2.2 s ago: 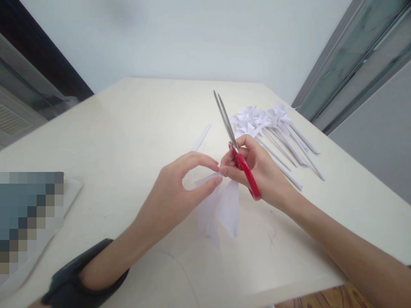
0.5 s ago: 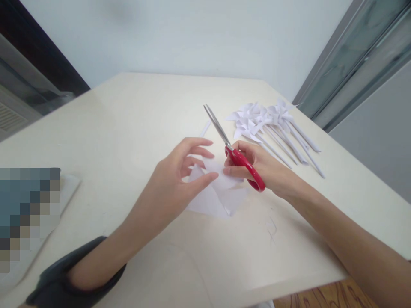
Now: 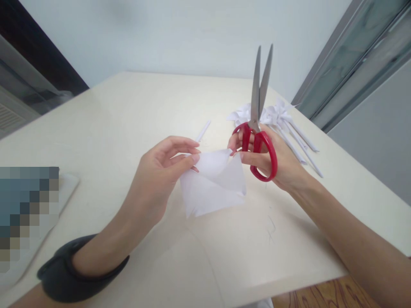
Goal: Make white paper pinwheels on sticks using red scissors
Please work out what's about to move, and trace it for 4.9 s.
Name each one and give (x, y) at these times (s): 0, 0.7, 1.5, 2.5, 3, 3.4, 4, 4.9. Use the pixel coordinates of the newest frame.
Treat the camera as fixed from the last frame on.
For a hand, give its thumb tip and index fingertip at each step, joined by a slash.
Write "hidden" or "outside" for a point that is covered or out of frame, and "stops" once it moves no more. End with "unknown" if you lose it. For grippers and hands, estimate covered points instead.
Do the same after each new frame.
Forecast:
red-handled scissors: (256, 127) (234, 149) (225, 159) (236, 151) (239, 149) (238, 146) (229, 159) (224, 162)
white pinwheel paper: (213, 182) (218, 205) (207, 189) (201, 199) (209, 228) (204, 220) (217, 196) (191, 202)
left hand: (200, 157)/(199, 149) (219, 171)/(217, 172) (203, 157)/(209, 159) (193, 158)/(191, 161) (222, 230)/(232, 227) (222, 207)/(224, 217) (210, 162)/(210, 160) (204, 163)/(204, 163)
right hand: (234, 157)/(242, 144) (218, 172)/(234, 153) (230, 175)/(233, 159) (229, 176)/(237, 174) (232, 165)/(240, 159) (230, 160)/(241, 156) (235, 171)/(234, 155) (229, 175)/(228, 156)

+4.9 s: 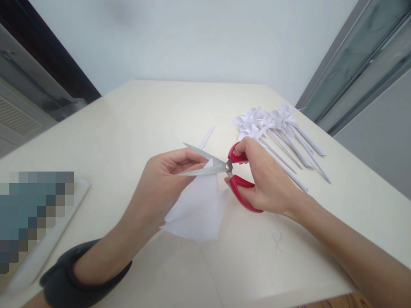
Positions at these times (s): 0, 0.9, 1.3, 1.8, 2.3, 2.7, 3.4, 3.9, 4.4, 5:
red-handled scissors: (231, 169) (233, 172) (233, 172) (243, 157) (234, 164) (237, 169) (240, 166) stops
white pinwheel paper: (198, 208) (199, 218) (198, 219) (203, 211) (207, 199) (206, 198) (219, 198) (223, 210) (225, 207) (220, 200)
left hand: (210, 169)/(210, 169) (213, 175)/(214, 171) (214, 174)/(214, 171) (212, 167)/(212, 167) (198, 170)/(197, 173) (202, 171)/(200, 174) (211, 170)/(210, 164) (221, 176)/(218, 166) (225, 174)/(224, 163) (211, 187)/(205, 201)
right hand: (234, 181)/(234, 163) (240, 180)/(242, 168) (241, 177)/(242, 167) (234, 173)/(246, 160) (230, 178)/(235, 172) (238, 166)/(236, 166) (231, 171)/(228, 160) (216, 181)/(214, 175) (224, 174)/(225, 175) (232, 177)/(226, 178)

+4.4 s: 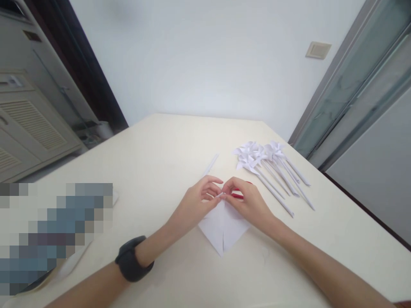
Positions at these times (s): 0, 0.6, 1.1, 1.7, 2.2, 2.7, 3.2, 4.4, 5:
white pinwheel paper: (223, 221) (220, 215) (219, 210) (219, 206) (220, 197) (217, 195) (216, 193) (219, 207) (219, 205)
left hand: (225, 195)/(225, 186) (214, 205)/(208, 216) (215, 203)/(216, 206) (213, 189)/(220, 198) (218, 193)/(221, 186) (215, 190)/(216, 188) (214, 191)/(214, 188) (220, 202)/(222, 197) (221, 204)/(221, 195)
right hand: (224, 195)/(225, 196) (230, 197)/(226, 197) (234, 199)/(224, 196) (235, 193)/(229, 190) (231, 195)/(224, 194) (230, 200)/(217, 194) (242, 188)/(240, 187) (224, 201)/(219, 197) (221, 203)/(220, 181)

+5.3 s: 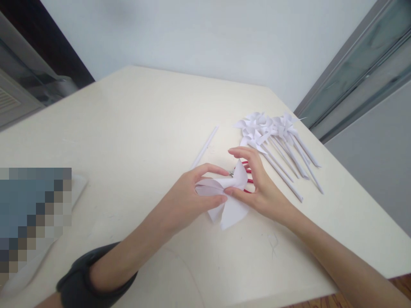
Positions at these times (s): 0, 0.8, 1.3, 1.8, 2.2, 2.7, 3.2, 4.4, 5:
white pinwheel paper: (227, 192) (228, 191) (228, 190) (216, 178) (215, 178) (217, 178) (223, 187) (223, 190) (225, 192)
left hand: (227, 194)/(229, 176) (226, 190)/(226, 178) (226, 188)/(220, 170) (216, 174)/(207, 159) (214, 173)/(209, 159) (215, 177)/(210, 162) (218, 190)/(220, 176) (219, 191)/(222, 173) (225, 191)/(223, 171)
right hand: (227, 192)/(229, 155) (233, 188)/(231, 164) (233, 189)/(231, 165) (218, 218)/(227, 194) (223, 206)/(224, 205) (226, 210)/(230, 207) (243, 204)/(244, 206) (232, 194)/(233, 182) (234, 193)/(235, 179)

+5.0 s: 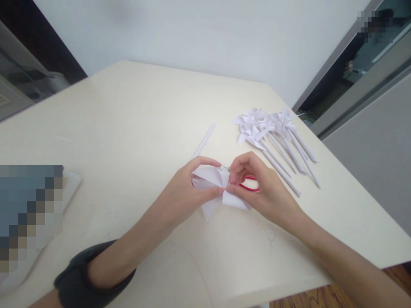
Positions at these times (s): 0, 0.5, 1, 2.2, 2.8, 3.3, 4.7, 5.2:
red-handled scissors: (245, 178) (245, 178) (245, 178) (245, 178) (245, 178) (245, 178) (245, 178) (232, 179)
white pinwheel paper: (222, 187) (225, 184) (226, 177) (240, 168) (234, 176) (232, 175) (153, 119) (177, 140)
left hand: (222, 187)/(221, 167) (222, 184)/(217, 163) (220, 175)/(215, 161) (225, 183)/(227, 180) (239, 187)/(230, 178) (226, 178)/(226, 181) (159, 124)/(160, 128) (176, 140)/(178, 147)
right hand: (231, 189)/(233, 174) (232, 179)/(234, 162) (230, 179)/(226, 179) (239, 169)/(234, 172) (228, 181)/(226, 180) (231, 183)/(224, 173) (245, 159)/(242, 157) (230, 184)/(226, 176)

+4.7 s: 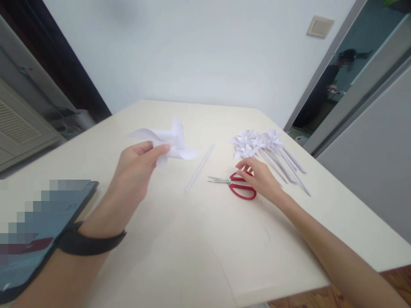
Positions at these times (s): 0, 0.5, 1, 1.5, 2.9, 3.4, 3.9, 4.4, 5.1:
white pinwheel paper: (168, 145) (184, 158) (104, 125) (121, 129) (219, 199) (216, 197) (216, 193) (229, 176) (235, 182)
rolled white paper stick: (200, 169) (200, 169) (200, 169) (200, 169) (200, 169) (200, 169) (200, 169) (201, 168) (215, 149)
left hand: (172, 148)/(172, 150) (184, 158)/(185, 163) (106, 127)/(110, 132) (123, 128)/(131, 132) (223, 198)/(228, 193) (220, 198)/(220, 199) (224, 193)/(223, 193) (199, 181)/(194, 178) (214, 190)/(216, 185)
right hand: (238, 171)/(236, 170) (227, 193)/(224, 187) unknown

